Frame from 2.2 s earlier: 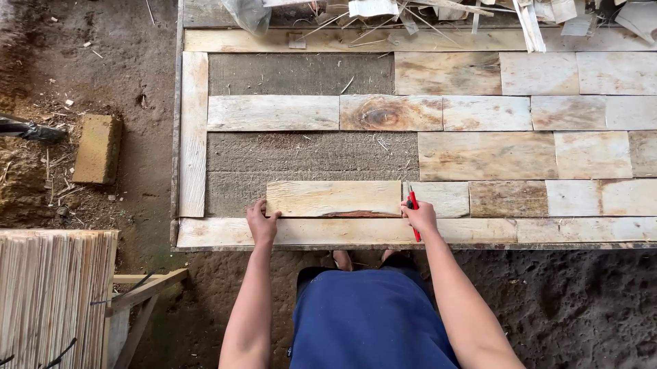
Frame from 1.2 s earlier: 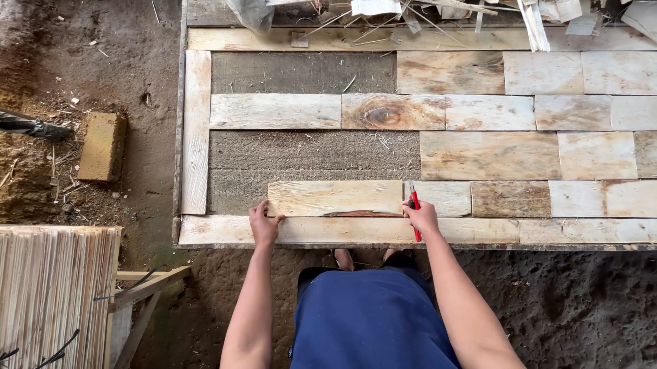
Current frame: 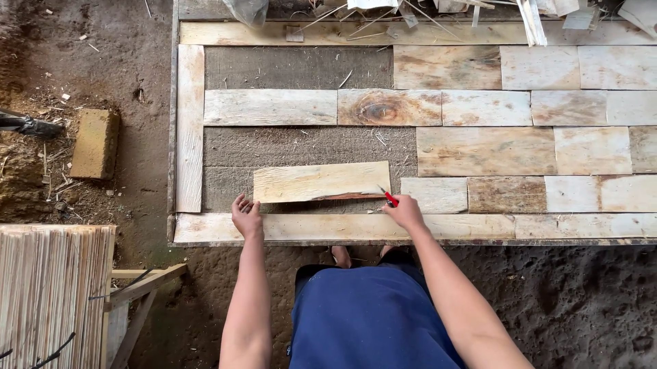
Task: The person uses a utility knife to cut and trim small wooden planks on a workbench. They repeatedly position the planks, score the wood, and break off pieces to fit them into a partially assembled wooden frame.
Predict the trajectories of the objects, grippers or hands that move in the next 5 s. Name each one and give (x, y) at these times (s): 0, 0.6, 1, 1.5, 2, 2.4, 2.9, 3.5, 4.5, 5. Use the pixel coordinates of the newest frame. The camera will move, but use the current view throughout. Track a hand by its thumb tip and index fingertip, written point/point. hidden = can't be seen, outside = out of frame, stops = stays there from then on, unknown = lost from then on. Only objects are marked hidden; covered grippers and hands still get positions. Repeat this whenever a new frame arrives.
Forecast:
red utility knife: (392, 200) (423, 183) (378, 201) (380, 191) (415, 195) (412, 194) (422, 192) (480, 199) (485, 191) (405, 183)
short whitish plank: (434, 195) (434, 195) (434, 195) (434, 195) (434, 195) (434, 195) (434, 195) (434, 195) (424, 184) (353, 152)
left hand: (260, 202)/(243, 194) (260, 204)/(246, 198) (263, 205)/(251, 198) (263, 206)/(252, 198) (272, 202)/(261, 192) (321, 202)/(317, 172) (335, 206)/(337, 167) (402, 198)/(407, 183) (395, 184)/(399, 176) (373, 178)/(360, 180)
right hand: (382, 211)/(383, 209) (405, 177)/(409, 178) (368, 215)/(375, 215) (366, 197)/(371, 192) (403, 204)/(405, 201) (404, 205)/(403, 201) (415, 198)/(413, 195) (467, 205)/(466, 204) (468, 195)/(470, 195) (382, 173)/(385, 173)

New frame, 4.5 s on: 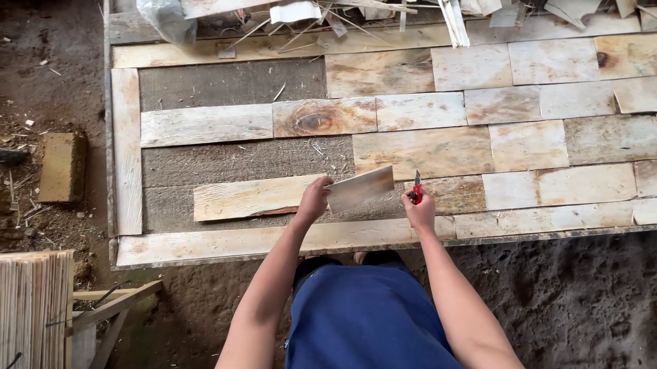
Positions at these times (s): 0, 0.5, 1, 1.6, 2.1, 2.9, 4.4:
red utility knife: (417, 192) (332, 190) (308, 167) (295, 148) (291, 149) (287, 147) (337, 172)
short whitish plank: (360, 189) (281, 162) (266, 173) (264, 169) (263, 170) (263, 171) (297, 180)
left hand: (331, 191)/(333, 182) (303, 187)/(291, 190) (290, 190)/(285, 188) (288, 178)/(279, 152) (289, 180)/(280, 153) (289, 181)/(280, 153) (311, 198)/(305, 158)
right hand: (401, 197)/(403, 197) (307, 182)/(314, 181) (294, 166)/(296, 162) (285, 156)/(298, 159) (284, 158)/(295, 160) (280, 157)/(291, 160) (325, 166)/(334, 175)

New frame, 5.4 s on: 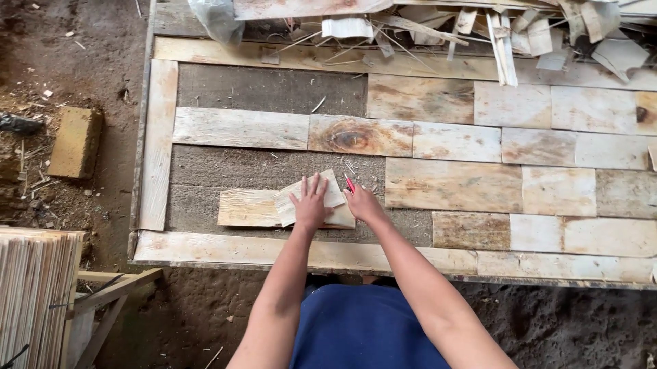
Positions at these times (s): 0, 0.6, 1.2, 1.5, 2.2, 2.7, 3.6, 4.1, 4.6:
red utility knife: (350, 187) (338, 179) (343, 184) (338, 177) (343, 193) (374, 217) (392, 205) (391, 207) (400, 210)
short whitish plank: (311, 198) (307, 196) (307, 196) (307, 196) (308, 196) (310, 201) (335, 202) (342, 202) (360, 207)
left hand: (335, 212)/(328, 180) (333, 211)/(327, 179) (333, 210)/(327, 178) (333, 210)/(327, 178) (332, 210)/(328, 178) (332, 219)/(333, 191) (347, 184)/(349, 172) (361, 187)/(357, 176) (364, 186)/(364, 181)
right hand: (344, 191)/(352, 196) (331, 187)/(341, 191) (335, 192)/(345, 198) (330, 185)/(340, 193) (336, 204)/(345, 209) (363, 214)/(365, 213) (375, 206)/(377, 206) (377, 207)/(378, 210) (388, 208)/(386, 211)

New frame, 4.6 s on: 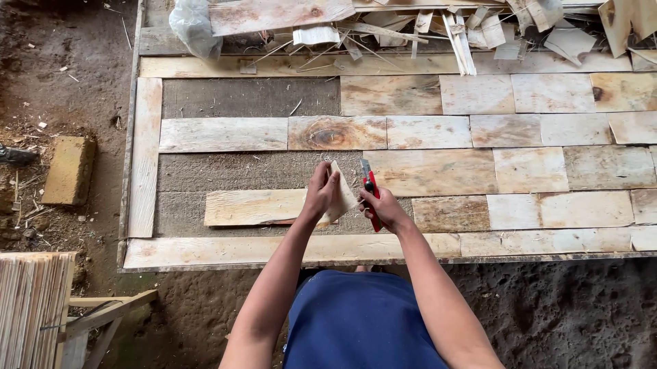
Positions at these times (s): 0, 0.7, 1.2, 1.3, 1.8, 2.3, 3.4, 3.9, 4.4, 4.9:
red utility knife: (371, 192) (381, 193) (391, 190) (392, 190) (393, 191) (394, 190) (398, 187) (395, 191) stops
short whitish plank: (334, 194) (337, 194) (343, 191) (344, 192) (347, 193) (358, 194) (357, 196) (347, 198) (348, 197) (354, 191)
left hand: (336, 173)/(336, 169) (348, 175)/(343, 166) (350, 172)/(344, 163) (352, 173)/(346, 163) (357, 174)/(351, 164) (360, 177)/(359, 168) (361, 176)/(355, 167) (365, 178)/(357, 169) (364, 178)/(357, 169) (354, 170)/(357, 162)
right hand: (359, 191)/(358, 194) (367, 195)/(367, 199) (381, 192)/(378, 194) (380, 193)/(378, 194) (378, 196)/(379, 199) (383, 195)/(381, 198) (387, 193)/(386, 191) (382, 197)/(382, 197) (378, 198)/(379, 197) (382, 193)/(382, 195)

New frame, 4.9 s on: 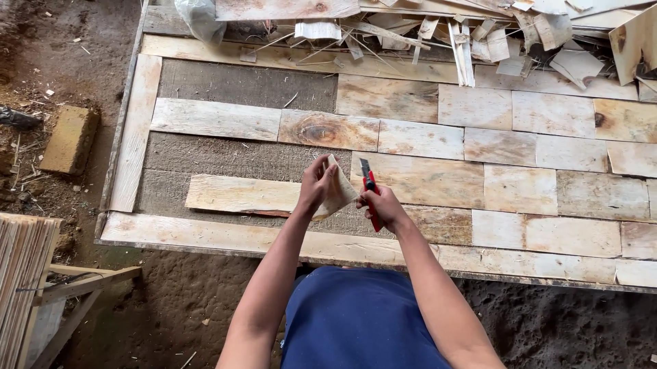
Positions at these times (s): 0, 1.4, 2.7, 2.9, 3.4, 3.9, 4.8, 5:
red utility knife: (371, 192) (372, 196) (407, 220) (407, 224) (405, 225) (484, 239) stops
short whitish plank: (333, 189) (331, 181) (359, 209) (362, 214) (352, 210) stops
left hand: (335, 167)/(338, 160) (314, 156)/(320, 158) (334, 217)/(325, 204) (337, 221)/(328, 209) (327, 219)/(319, 206) (381, 223)/(384, 216) (397, 227)/(397, 220) (397, 228)/(399, 220)
right hand: (360, 194)/(360, 195) (357, 195)/(359, 197) (394, 218)/(395, 213) (396, 224)/(398, 220) (392, 220)/(393, 215) (473, 235)/(475, 232) (469, 240)/(471, 237) (469, 241)/(472, 238)

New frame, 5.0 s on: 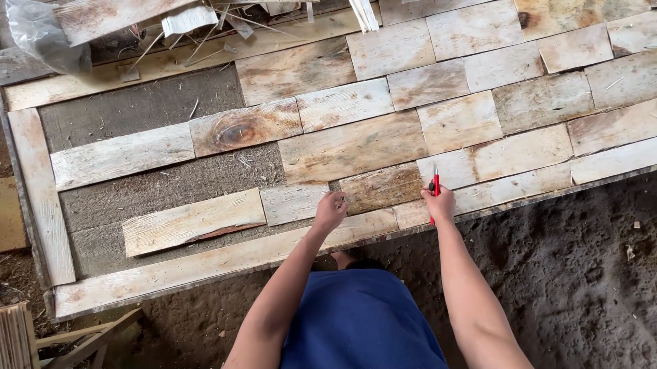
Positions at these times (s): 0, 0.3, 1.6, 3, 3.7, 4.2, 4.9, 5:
red utility knife: (434, 191) (435, 189) (342, 195) (352, 197) (393, 180) (387, 185) (382, 186) (382, 186)
left hand: (347, 205)/(347, 196) (346, 206)/(347, 196) (269, 215)/(263, 204) (277, 219)/(273, 207) (285, 221)/(271, 202) (290, 224)/(267, 198) stops
right hand: (421, 193)/(423, 189) (421, 193)/(424, 189) (332, 202)/(333, 199) (344, 205)/(345, 203) (372, 194)/(397, 175) (364, 199)/(394, 172) stops

